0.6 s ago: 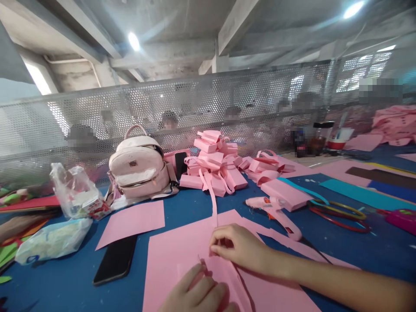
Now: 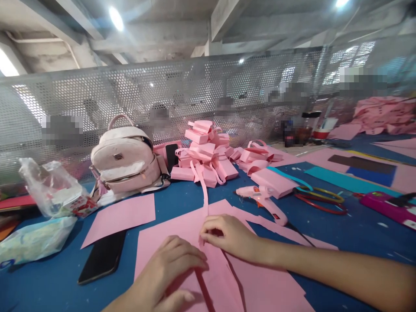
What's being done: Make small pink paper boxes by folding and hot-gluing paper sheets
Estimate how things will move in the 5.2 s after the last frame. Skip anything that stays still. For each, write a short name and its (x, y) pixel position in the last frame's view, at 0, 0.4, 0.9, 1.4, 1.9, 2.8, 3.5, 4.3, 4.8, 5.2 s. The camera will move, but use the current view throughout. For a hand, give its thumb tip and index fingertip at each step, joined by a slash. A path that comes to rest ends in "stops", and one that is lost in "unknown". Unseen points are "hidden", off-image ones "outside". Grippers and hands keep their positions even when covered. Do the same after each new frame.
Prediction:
folded pink paper box: (205, 282) (205, 281) (206, 283) (207, 282) (208, 283) (209, 285) stops
left hand: (195, 303)/(209, 268) (200, 302)/(208, 265) (200, 310)/(211, 267) outside/(211, 266) outside/(212, 270) outside/(213, 270) outside/(214, 273) outside/(215, 272) (204, 311)/(213, 273) outside/(213, 272)
right hand: (205, 236)/(203, 244) (203, 243)/(202, 244) (205, 243)/(206, 251) (205, 242)/(206, 249) (205, 242)/(207, 251) (210, 246)/(210, 255) (204, 249)/(202, 255) (205, 248)/(205, 254) (208, 255)/(212, 262) (207, 250)/(203, 256)

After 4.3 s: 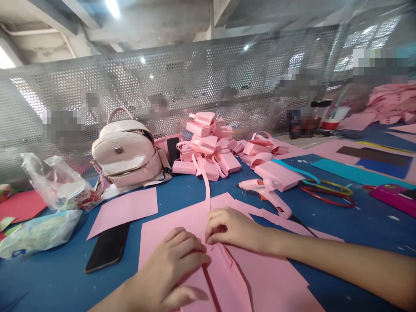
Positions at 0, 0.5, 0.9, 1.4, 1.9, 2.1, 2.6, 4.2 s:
left hand: (208, 305)/(217, 264) (207, 303)/(216, 265) (206, 306)/(215, 264) outside/(215, 262) outside/(215, 267) outside/(216, 268) outside/(216, 267) (203, 303)/(213, 261)
right hand: (208, 240)/(207, 247) (211, 248)/(215, 254) (210, 243)/(206, 248) (211, 243)/(210, 246) (210, 252)/(216, 253) (209, 249)/(213, 253) (212, 255)/(211, 252) (283, 195)/(280, 192)

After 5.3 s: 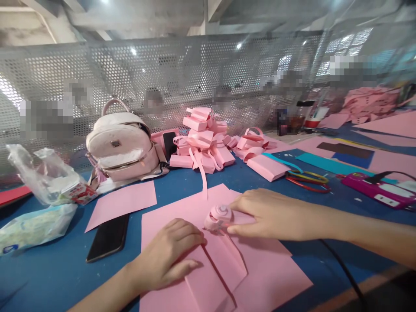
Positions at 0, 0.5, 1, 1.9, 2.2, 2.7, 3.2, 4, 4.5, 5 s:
folded pink paper box: (208, 269) (208, 268) (208, 267) (208, 268) (208, 268) (208, 265) (208, 265) (209, 265) (209, 262) (210, 260)
pink hot glue gun: (224, 215) (219, 208) (218, 208) (219, 210) (220, 210) (219, 208) (219, 202) (228, 171) (247, 176) (244, 176)
right hand: (225, 227)/(238, 227) (218, 218)/(228, 222) (220, 216)/(236, 223) (220, 216)/(236, 224) (218, 215)/(239, 225) (220, 212)/(237, 222) (220, 208)/(239, 217) (227, 178)/(234, 185) (242, 182)/(252, 190) (223, 204)/(221, 212)

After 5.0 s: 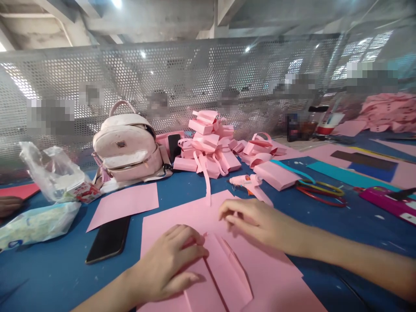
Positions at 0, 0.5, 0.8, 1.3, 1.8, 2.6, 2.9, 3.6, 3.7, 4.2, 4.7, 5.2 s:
folded pink paper box: (212, 275) (210, 252) (210, 251) (211, 256) (211, 254) (210, 254) (210, 255) (211, 254) (212, 254) (207, 250) (196, 232) (183, 220)
left hand: (205, 278)/(213, 256) (205, 266)/(213, 248) (205, 265)/(212, 247) (206, 281)/(212, 250) (203, 277)/(213, 251) (207, 280)/(213, 248) (207, 281)/(213, 249) (204, 278)/(213, 250) (204, 276)/(213, 250) (199, 268)/(203, 236) (211, 273)/(217, 255) (192, 240)/(201, 236)
right hand: (228, 214)/(225, 222) (209, 217)/(205, 228) (210, 220)/(206, 232) (210, 226)/(208, 240) (212, 218)/(210, 237) (213, 218)/(211, 224) (208, 220)/(210, 224) (216, 226)/(211, 243) (216, 227)/(212, 243) (218, 216)/(220, 221) (226, 245)/(219, 248) (227, 264)/(230, 266)

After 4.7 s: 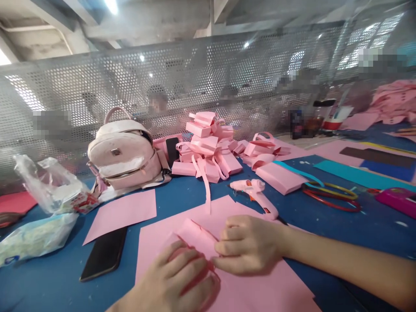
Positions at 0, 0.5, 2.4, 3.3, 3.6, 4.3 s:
folded pink paper box: (192, 247) (178, 233) (177, 236) (176, 229) (174, 228) (174, 226)
pink hot glue gun: (254, 191) (254, 191) (259, 176) (229, 210) (226, 216) (223, 225)
left hand: (207, 299)/(214, 274) (188, 256)/(197, 252) (181, 264)/(162, 204) (183, 255)/(157, 201) (182, 248)/(156, 199) (181, 244)/(157, 201)
right hand: (224, 263)/(217, 265) (226, 284)/(230, 285) (252, 188)/(250, 191) (225, 224)/(230, 232) (221, 232)/(225, 237) (224, 241)/(220, 238)

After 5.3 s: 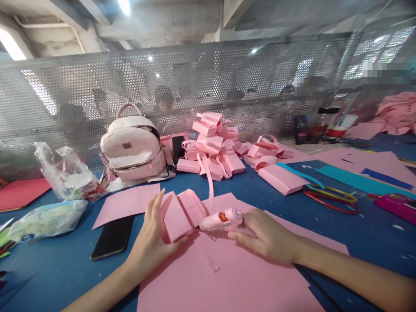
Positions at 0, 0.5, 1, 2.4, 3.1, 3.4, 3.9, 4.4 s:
pink hot glue gun: (227, 221) (228, 217) (228, 221) (275, 191) stops
left hand: (186, 230)/(166, 190) (186, 231)/(166, 191) (185, 230)/(164, 190) (180, 222)/(161, 189) (174, 243)/(148, 192) (179, 232)/(151, 191) (174, 225)/(152, 190) (177, 228)/(155, 192)
right hand: (229, 232)/(227, 235) (229, 228)/(226, 229) (230, 231)/(228, 233) (283, 197)/(289, 194) (208, 220)/(204, 221) (211, 230)/(209, 233) (210, 231)/(201, 243) (199, 228)/(211, 250)

